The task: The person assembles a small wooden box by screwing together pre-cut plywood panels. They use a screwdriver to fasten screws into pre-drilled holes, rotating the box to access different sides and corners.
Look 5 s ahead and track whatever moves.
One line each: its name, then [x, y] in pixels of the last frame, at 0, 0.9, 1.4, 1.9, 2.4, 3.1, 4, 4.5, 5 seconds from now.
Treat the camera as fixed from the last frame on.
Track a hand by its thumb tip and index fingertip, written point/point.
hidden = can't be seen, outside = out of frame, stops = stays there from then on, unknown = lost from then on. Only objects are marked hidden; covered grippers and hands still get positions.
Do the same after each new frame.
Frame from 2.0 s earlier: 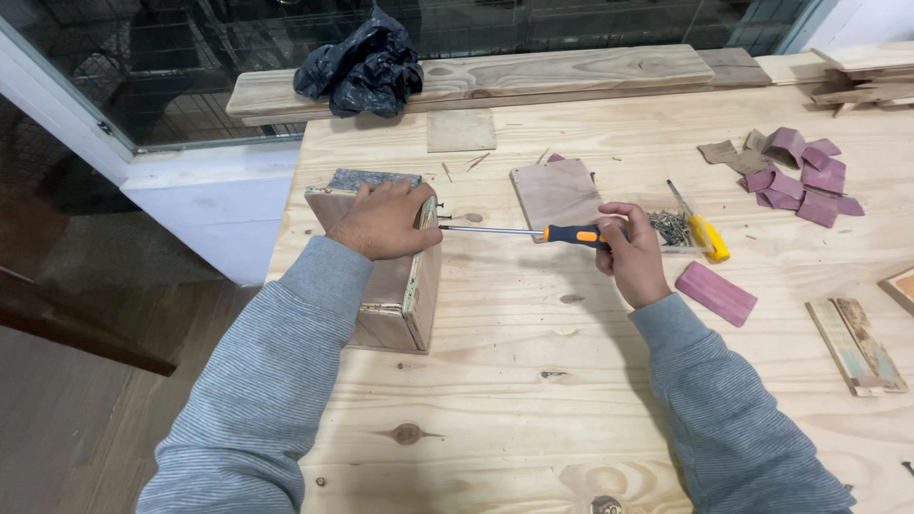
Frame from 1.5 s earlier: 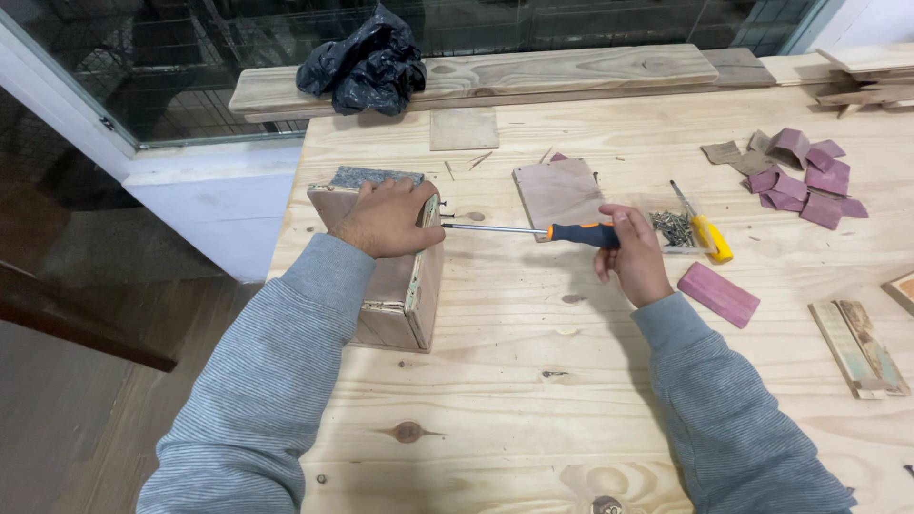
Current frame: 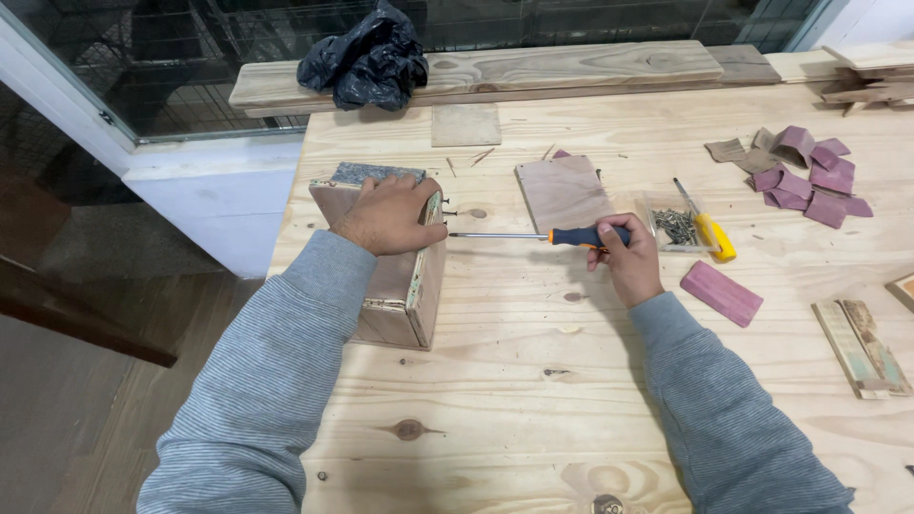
blue and orange screwdriver: [554, 237] [551, 242] [551, 243] [552, 245] [553, 246] [549, 253] stops
right hand: [604, 225]/[602, 222] [601, 230]/[598, 227] [601, 231]/[600, 230] [599, 244]/[600, 236] [603, 243]/[599, 238] [597, 247]/[588, 246] [573, 269]/[576, 282] [578, 275]/[576, 254] [577, 272]/[570, 271]

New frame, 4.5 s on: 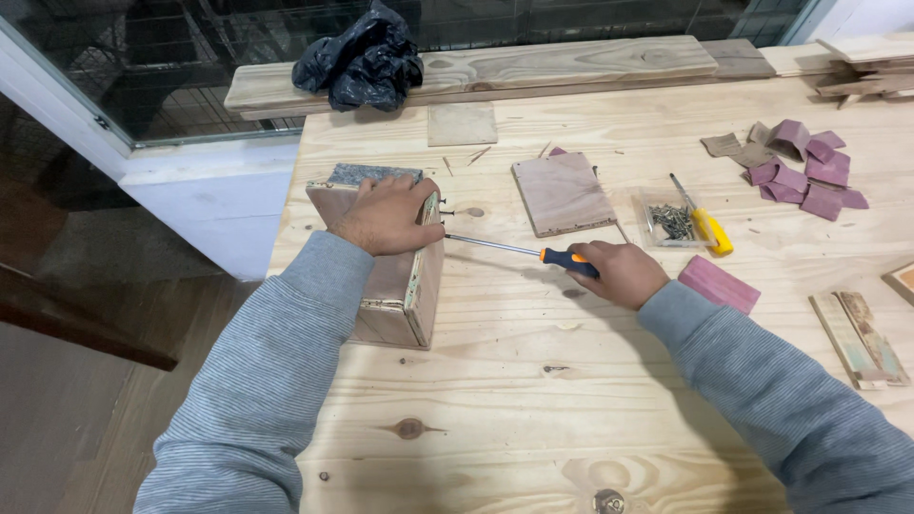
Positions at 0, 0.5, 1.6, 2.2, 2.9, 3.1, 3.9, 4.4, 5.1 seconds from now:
right hand: [575, 273]/[573, 252] [575, 269]/[567, 268] [573, 265]/[563, 242] [570, 270]/[562, 244] [564, 272]/[572, 256] [570, 274]/[565, 279] [570, 302]/[562, 296] [570, 281]/[568, 254] [570, 298]/[564, 276]

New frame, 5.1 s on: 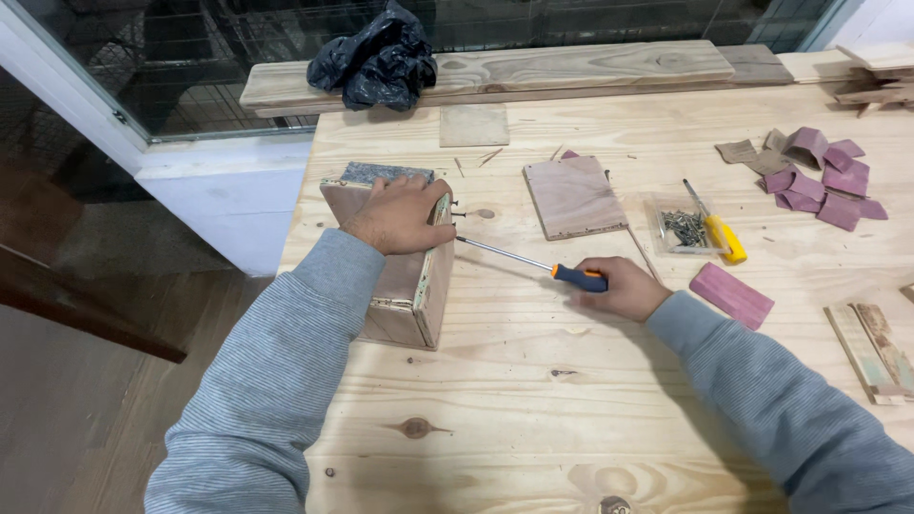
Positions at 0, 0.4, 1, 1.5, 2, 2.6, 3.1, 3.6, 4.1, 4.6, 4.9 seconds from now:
right hand: [579, 301]/[573, 279] [581, 285]/[572, 273] [586, 281]/[574, 280] [589, 276]/[588, 257] [585, 285]/[572, 282] [584, 290]/[583, 291] [591, 276]/[586, 253] [587, 295]/[583, 296] [590, 272]/[586, 253] [586, 289]/[581, 275] [583, 281]/[579, 264]

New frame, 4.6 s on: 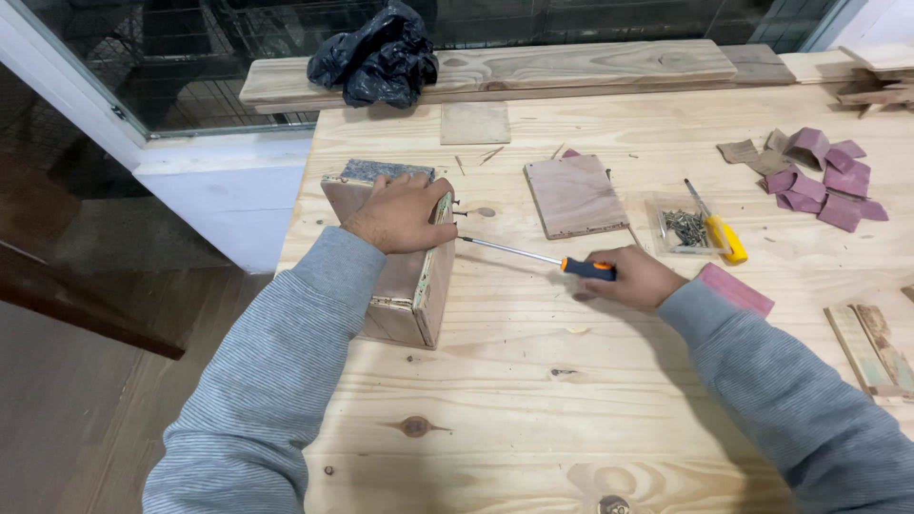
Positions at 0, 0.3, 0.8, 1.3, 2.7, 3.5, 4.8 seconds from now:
blue and orange screwdriver: [566, 264] [566, 265] [564, 277] [568, 264] [572, 262] [580, 254] [577, 240]
right hand: [586, 290]/[581, 276] [583, 281]/[580, 264] [581, 305]/[588, 311] [589, 281]/[588, 260] [632, 258]/[615, 250] [628, 260]/[618, 249] [494, 218]/[499, 218]

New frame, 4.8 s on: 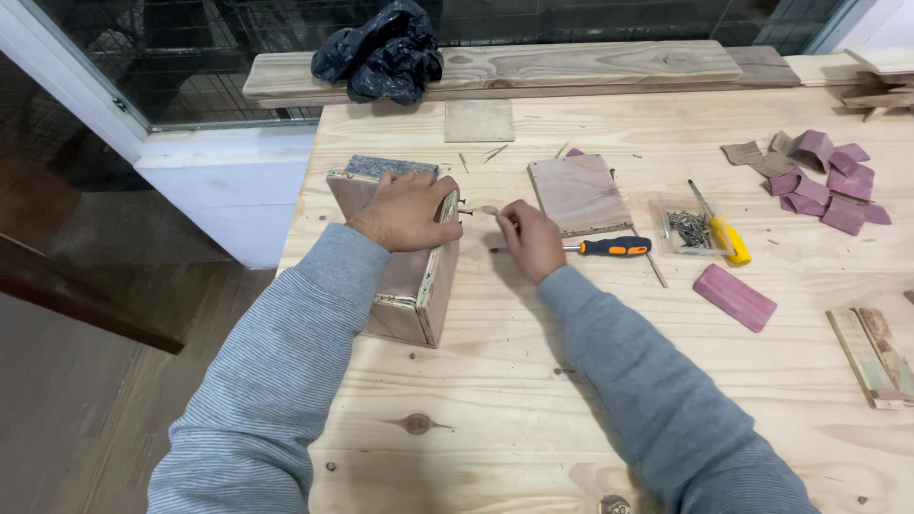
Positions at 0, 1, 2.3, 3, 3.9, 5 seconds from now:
small dark screw: [466, 211] [463, 209] [495, 212] [624, 195] hidden hidden
right hand: [498, 217]/[503, 216] [472, 202]/[469, 220] [503, 208]/[504, 213] [603, 177]/[608, 175] [477, 202]/[477, 201] [466, 211]/[460, 240]

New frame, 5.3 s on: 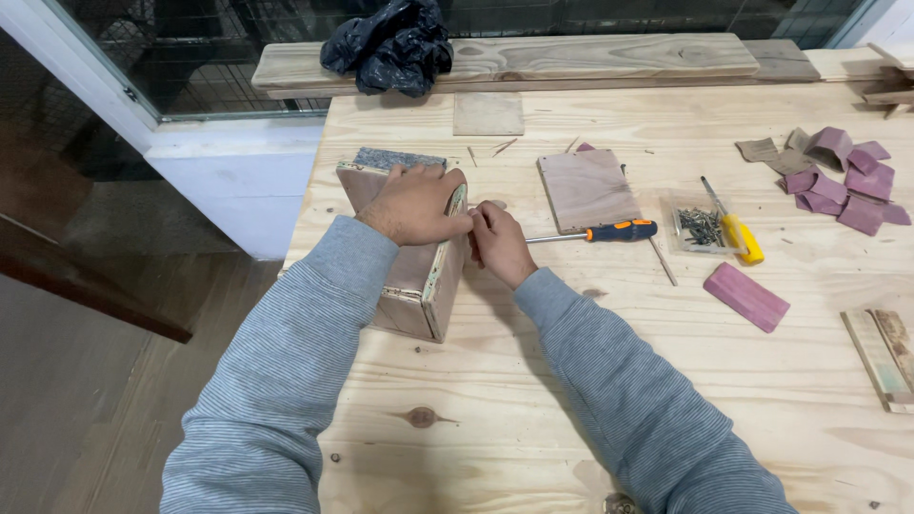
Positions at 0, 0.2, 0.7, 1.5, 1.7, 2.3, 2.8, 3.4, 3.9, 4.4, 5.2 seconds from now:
blue and orange screwdriver: [590, 234] [590, 234] [590, 234] [590, 234] [590, 234] [590, 234] [591, 235] [595, 225] [609, 208] [627, 190] [623, 230]
partly assembled plywood box: [401, 263] [402, 264] [401, 264] [384, 256] [384, 256] [384, 256] [395, 262] [400, 256] [438, 251] [424, 229] [419, 230]
square plywood panel: [448, 267] [447, 269] [449, 268] [453, 268] [484, 237] [597, 174] [584, 185] stops
left hand: [475, 219]/[459, 191] [474, 220]/[459, 190] [474, 218]/[458, 191] [459, 239]/[441, 247] [478, 210]/[460, 222] [444, 241]/[440, 239] [407, 317]/[376, 297] [348, 321]/[333, 263] [490, 308]/[474, 302] [410, 227]/[418, 241] [442, 234]/[436, 232]
right hand: [474, 210]/[468, 229] [473, 221]/[474, 216] [480, 218]/[483, 212] [692, 193]/[701, 189] [614, 202]/[618, 192] [635, 180]/[644, 181] [601, 225]/[614, 215] [625, 238]/[621, 223] [633, 225]/[634, 207] [664, 196]/[679, 188] [666, 224]/[677, 216]

